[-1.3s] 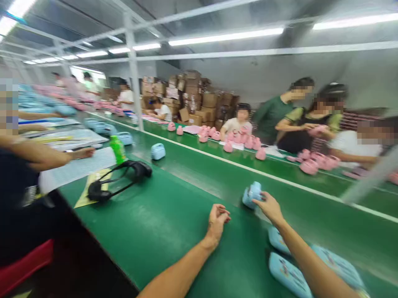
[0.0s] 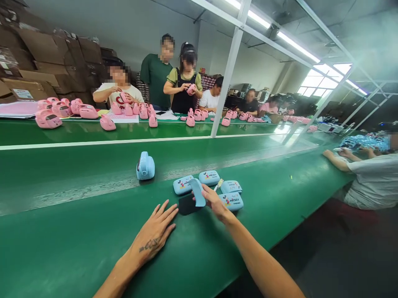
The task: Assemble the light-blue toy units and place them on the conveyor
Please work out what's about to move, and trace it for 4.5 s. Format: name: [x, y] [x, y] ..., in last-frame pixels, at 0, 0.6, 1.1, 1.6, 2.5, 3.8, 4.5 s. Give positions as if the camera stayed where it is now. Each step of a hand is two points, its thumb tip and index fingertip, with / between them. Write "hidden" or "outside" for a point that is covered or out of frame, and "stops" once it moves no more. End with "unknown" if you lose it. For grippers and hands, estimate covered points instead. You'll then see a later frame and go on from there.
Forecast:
light-blue Mickey cover: [197, 193] [198, 189] [196, 184] [194, 195] [196, 195] [198, 199] [198, 201]
black insert sheet: [187, 204] [201, 205] [212, 205] [210, 200] [207, 192] [211, 189] [210, 191]
left hand: [174, 225]/[181, 209] [203, 231]/[207, 222] [181, 218]/[182, 217] unknown
right hand: [200, 192]/[193, 186] [205, 185]/[195, 183] [204, 181]/[193, 179] [200, 191]/[193, 190] [200, 196]/[191, 192] stops

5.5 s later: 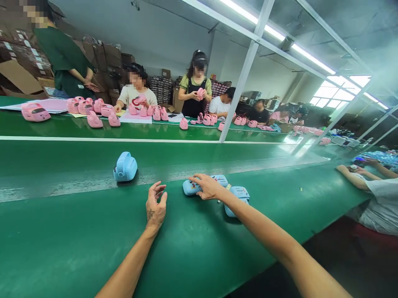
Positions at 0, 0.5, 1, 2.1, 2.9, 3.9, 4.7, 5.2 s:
light-blue Mickey cover: [235, 209] [235, 209] [235, 209] [235, 209] [231, 200] [196, 208] [226, 186] [185, 185]
light-blue Mickey cover: hidden hidden hidden hidden hidden [221, 236] [219, 222] [224, 225]
left hand: [164, 191]/[160, 183] [167, 200]/[165, 191] [172, 205]/[170, 194] [171, 186]/[167, 178] [127, 257]/[134, 238] [128, 275]/[141, 257] [219, 236]/[219, 214] [222, 241]/[221, 220]
right hand: [197, 196]/[186, 180] [196, 199]/[183, 183] [195, 199]/[188, 186] [205, 198]/[198, 185] [235, 216]/[226, 193] [204, 222]/[191, 208] [228, 200]/[220, 180] [189, 196]/[180, 179]

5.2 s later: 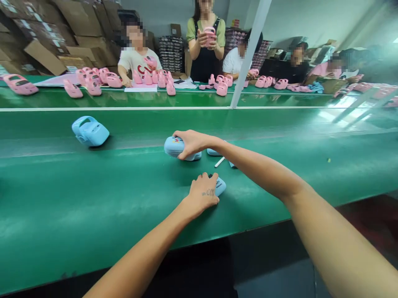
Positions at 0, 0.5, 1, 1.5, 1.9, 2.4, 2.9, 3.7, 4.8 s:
light-blue Mickey cover: [175, 147] [161, 156] [156, 144] [160, 150] stops
light-blue Mickey cover: [218, 187] [188, 190] [124, 185] [123, 165] [120, 152] [159, 149] [146, 154] [151, 174] hidden
black insert sheet: hidden [204, 192] [204, 192] [204, 192] [202, 203] [193, 214] [170, 158] [149, 170] hidden
left hand: [213, 199]/[215, 182] [182, 205]/[191, 185] [111, 191]/[131, 179] [112, 168]/[126, 159] [116, 154]/[116, 145] [159, 160]/[160, 143] [130, 142]/[150, 143] [155, 166]/[155, 161] unknown
right hand: [180, 158]/[172, 142] [152, 154]/[157, 151] [158, 152]/[156, 145] [164, 155]/[154, 137] [211, 245]/[197, 203] [193, 213]/[188, 214] [172, 148]/[176, 151] [161, 169]/[158, 162] [150, 169]/[153, 176]

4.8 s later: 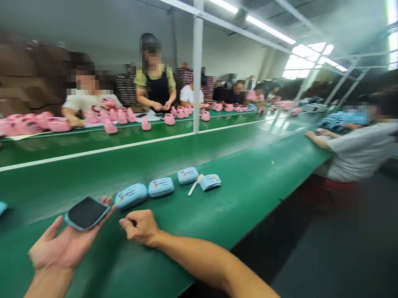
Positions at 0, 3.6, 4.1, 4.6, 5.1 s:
light-blue Mickey cover: hidden [127, 205] [127, 205] [134, 199] [133, 195]

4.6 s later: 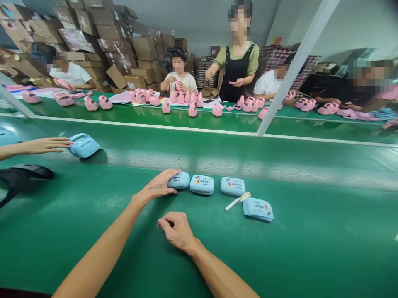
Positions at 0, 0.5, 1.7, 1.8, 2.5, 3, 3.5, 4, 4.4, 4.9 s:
light-blue Mickey cover: hidden hidden [164, 203] [164, 203] [169, 202] [172, 199] [167, 211] [170, 220] [167, 209] [169, 211]
light-blue Mickey cover: [178, 180] [179, 177] [158, 202] [158, 203] [145, 188] [178, 180] [176, 182] stops
black insert sheet: hidden hidden [167, 201] [167, 201] [170, 201] [173, 198] [168, 209] [170, 219] [168, 207] [170, 208]
left hand: [177, 192]/[181, 171] [179, 188]/[183, 171] [159, 205]/[158, 190] [160, 205]/[159, 192] [147, 189]/[145, 179] [176, 188]/[179, 178] [164, 200]/[163, 196] [170, 205]/[171, 203] [158, 200]/[161, 193] [162, 203]/[163, 194]
right hand: [159, 220]/[156, 228] [158, 220]/[155, 230] [165, 217]/[164, 214] [166, 216]/[163, 217] [174, 214]/[171, 218] [175, 213]/[172, 216] [176, 213]/[175, 209] [177, 210]/[176, 204] [177, 210]/[177, 201] [182, 209]/[179, 201]

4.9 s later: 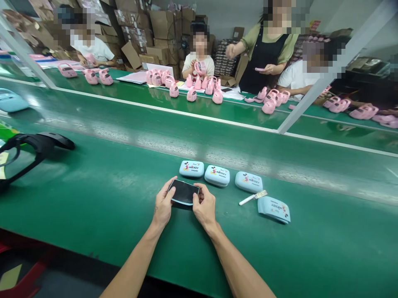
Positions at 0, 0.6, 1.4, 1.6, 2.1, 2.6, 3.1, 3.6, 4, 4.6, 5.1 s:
light-blue Mickey cover: [183, 195] [185, 194] [184, 196] [183, 197] [184, 206] [185, 210] [183, 207] [181, 203] [182, 199] [181, 201] [182, 198]
black insert sheet: [183, 192] [185, 193] [185, 195] [184, 195] [185, 204] [185, 207] [184, 206] [181, 201] [182, 198] [181, 200] [182, 196]
left hand: [177, 186]/[177, 178] [179, 189]/[177, 177] [182, 188]/[178, 181] [182, 188]/[174, 184] [184, 193]/[184, 186] [188, 194]/[189, 189] [186, 191]/[186, 188] [181, 187]/[178, 186] [180, 188]/[179, 183] [179, 187]/[181, 182] [179, 187]/[176, 181]
right hand: [195, 195]/[193, 186] [196, 194]/[193, 187] [195, 194]/[193, 188] [195, 194]/[193, 186] [195, 191]/[193, 187] [194, 194]/[190, 190] [193, 196]/[190, 187] [190, 197]/[188, 189] [191, 195]/[189, 188] [190, 197]/[186, 192] [193, 193]/[192, 184]

